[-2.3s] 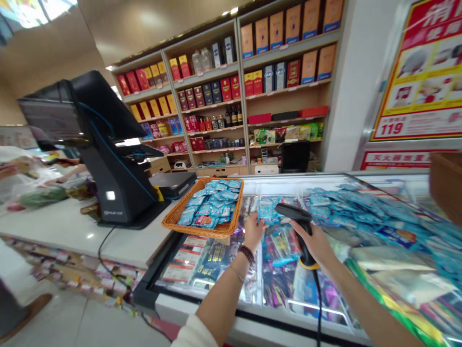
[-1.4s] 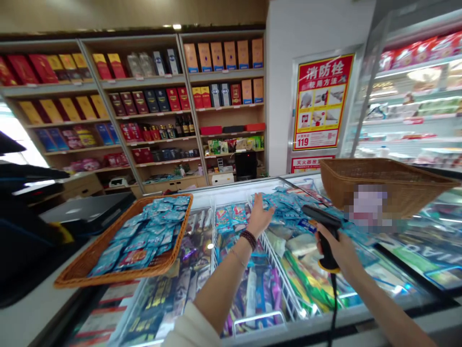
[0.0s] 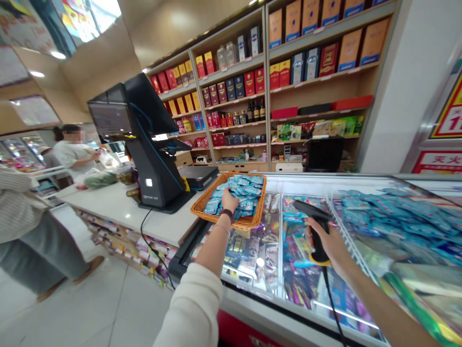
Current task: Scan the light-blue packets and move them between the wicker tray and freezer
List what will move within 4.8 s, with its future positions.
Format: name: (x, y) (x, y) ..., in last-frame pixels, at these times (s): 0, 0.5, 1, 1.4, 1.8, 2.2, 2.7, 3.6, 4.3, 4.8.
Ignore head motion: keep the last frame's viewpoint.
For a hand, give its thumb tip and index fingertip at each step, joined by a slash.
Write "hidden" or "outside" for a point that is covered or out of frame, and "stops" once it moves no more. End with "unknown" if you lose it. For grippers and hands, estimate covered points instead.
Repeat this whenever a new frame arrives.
black barcode scanner: (318, 223) (317, 222) (323, 222) (321, 224) (327, 225) (420, 240) outside (328, 216) (322, 221) (325, 222)
light-blue snack packet: (238, 193) (243, 193) (286, 201) (283, 201) (285, 204) (329, 216) (424, 214) hidden hidden hidden
light-blue snack packet: hidden hidden hidden hidden hidden hidden hidden hidden (238, 199) (261, 194)
left hand: (238, 201)/(230, 189) (239, 196)/(237, 190) (279, 208)/(280, 201) (276, 207)/(276, 200) (278, 210)/(279, 203) (321, 217)/(322, 216) (423, 215)/(412, 202) (244, 196)/(243, 190) (248, 214)/(242, 198) (261, 198)/(260, 195)
right hand: (306, 217)/(308, 227) (305, 218)/(308, 229) (310, 218)/(317, 232) (307, 220)/(317, 238) (312, 221)/(321, 237) (398, 229)/(407, 249) outside (313, 211)/(320, 225) (310, 216)/(313, 229) (313, 217)/(314, 226)

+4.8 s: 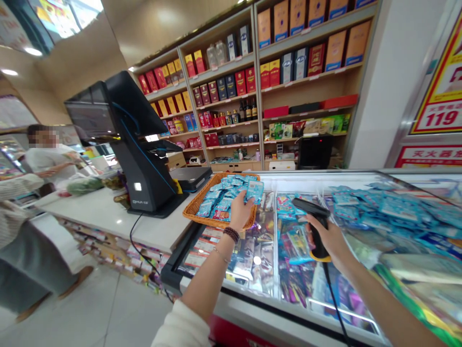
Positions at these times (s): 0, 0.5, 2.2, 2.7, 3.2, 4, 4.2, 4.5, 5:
black barcode scanner: (317, 220) (321, 219) outside (396, 215) (310, 218) (322, 219) (323, 219) (315, 222) (315, 222)
light-blue snack packet: (254, 194) (283, 204) hidden hidden hidden hidden hidden hidden hidden
light-blue snack packet: hidden hidden hidden hidden (227, 200) (278, 198) (285, 207) stops
left hand: (254, 198)/(253, 195) (283, 212)/(282, 208) unknown
right hand: (305, 215)/(307, 224) (308, 215)/(315, 231) outside (374, 209)/(379, 224) (299, 213)/(303, 224) (309, 214)/(312, 226) (311, 214)/(313, 227) (303, 218)/(309, 234) (302, 219)/(308, 235)

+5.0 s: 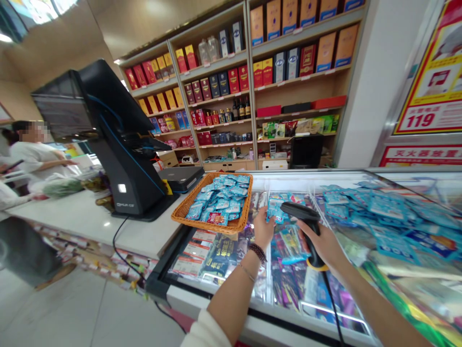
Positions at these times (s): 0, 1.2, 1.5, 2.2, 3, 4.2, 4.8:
black barcode scanner: (308, 223) (440, 237) outside (324, 210) (313, 219) (317, 220) (309, 227)
light-blue snack packet: (277, 211) (323, 218) (393, 234) hidden hidden hidden hidden
light-blue snack packet: hidden hidden hidden hidden (230, 203) (274, 211) (269, 205)
left hand: (277, 217)/(273, 209) (324, 224)/(315, 216) (383, 232)/(372, 219) (242, 199)/(244, 192) (233, 209)/(224, 198) (276, 219)/(263, 198) (269, 216)/(264, 204)
right hand: (295, 220)/(301, 237) (415, 224)/(417, 241) outside/(457, 254) (310, 206)/(314, 219) (300, 215)/(305, 228) (304, 215)/(309, 230) (295, 224)/(306, 240)

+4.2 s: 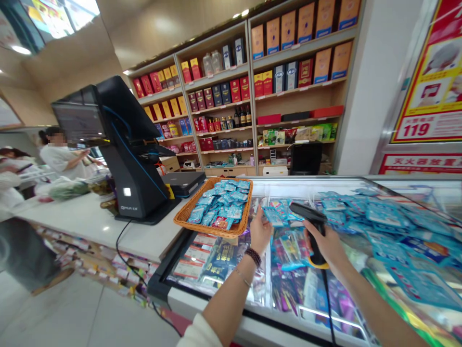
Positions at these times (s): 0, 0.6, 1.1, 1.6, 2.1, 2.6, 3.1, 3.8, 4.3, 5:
black barcode scanner: (314, 225) (307, 232) (306, 233) (327, 229) outside (452, 253) (313, 217) (297, 227) (312, 225) (310, 230)
light-blue snack packet: (274, 216) (268, 211) (268, 211) (275, 213) (334, 216) hidden hidden hidden hidden hidden
light-blue snack packet: hidden hidden hidden hidden hidden hidden (236, 199) (234, 202) (276, 207) (269, 209)
left hand: (275, 224)/(262, 204) (268, 222)/(264, 209) (265, 223)/(263, 209) (271, 223)/(267, 211) (330, 224)/(325, 212) (360, 224)/(361, 209) (238, 204)/(236, 197) (228, 206)/(228, 203) (271, 210)/(268, 206) (267, 215)/(263, 207)
right hand: (301, 220)/(307, 235) (293, 229)/(304, 245) (293, 229)/(304, 244) (312, 226)/(321, 239) (432, 237)/(443, 260) (421, 238)/(428, 258) (299, 213)/(307, 226) (286, 223)/(289, 231) (298, 222)/(307, 235) (296, 228)/(308, 242)

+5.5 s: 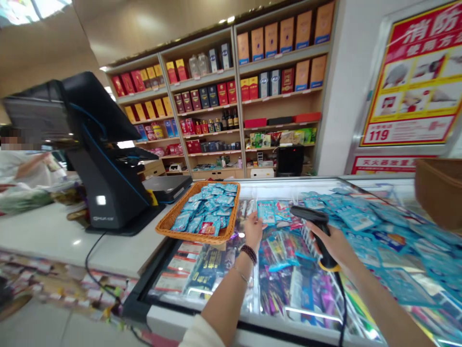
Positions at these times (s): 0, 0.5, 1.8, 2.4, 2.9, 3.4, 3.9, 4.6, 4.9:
black barcode scanner: (318, 227) (431, 245) (287, 226) (287, 226) (288, 226) (289, 227) (298, 222) (292, 226) (292, 228)
light-blue snack packet: hidden hidden hidden (207, 206) (210, 194) (231, 204) (270, 213) (264, 212) (264, 213)
right hand: (303, 223)/(313, 236) (403, 232)/(412, 253) (276, 222)/(280, 233) (276, 223)/(283, 233) (277, 223)/(283, 235) (278, 223)/(284, 234) (286, 220)/(292, 233) (281, 225)/(289, 239) (281, 226)/(289, 240)

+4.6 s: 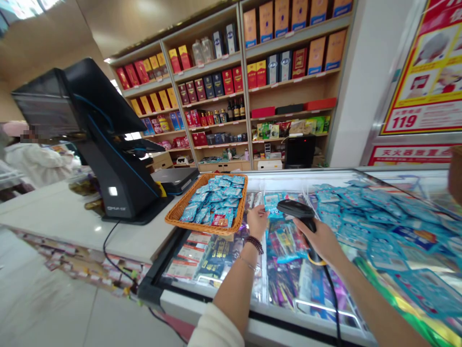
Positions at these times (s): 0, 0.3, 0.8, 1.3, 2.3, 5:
black barcode scanner: (305, 220) (304, 221) (366, 221) outside (288, 214) (307, 221)
light-blue snack packet: (273, 204) (273, 205) (293, 206) (366, 220) hidden hidden
left hand: (268, 213)/(268, 208) (268, 212)/(269, 209) (294, 212)/(288, 210) (356, 223)/(356, 213) (232, 219)/(224, 206) unknown
right hand: (293, 219)/(301, 233) (293, 220)/(300, 234) (349, 214)/(357, 231) outside (277, 214)/(284, 226) (301, 226)/(310, 234)

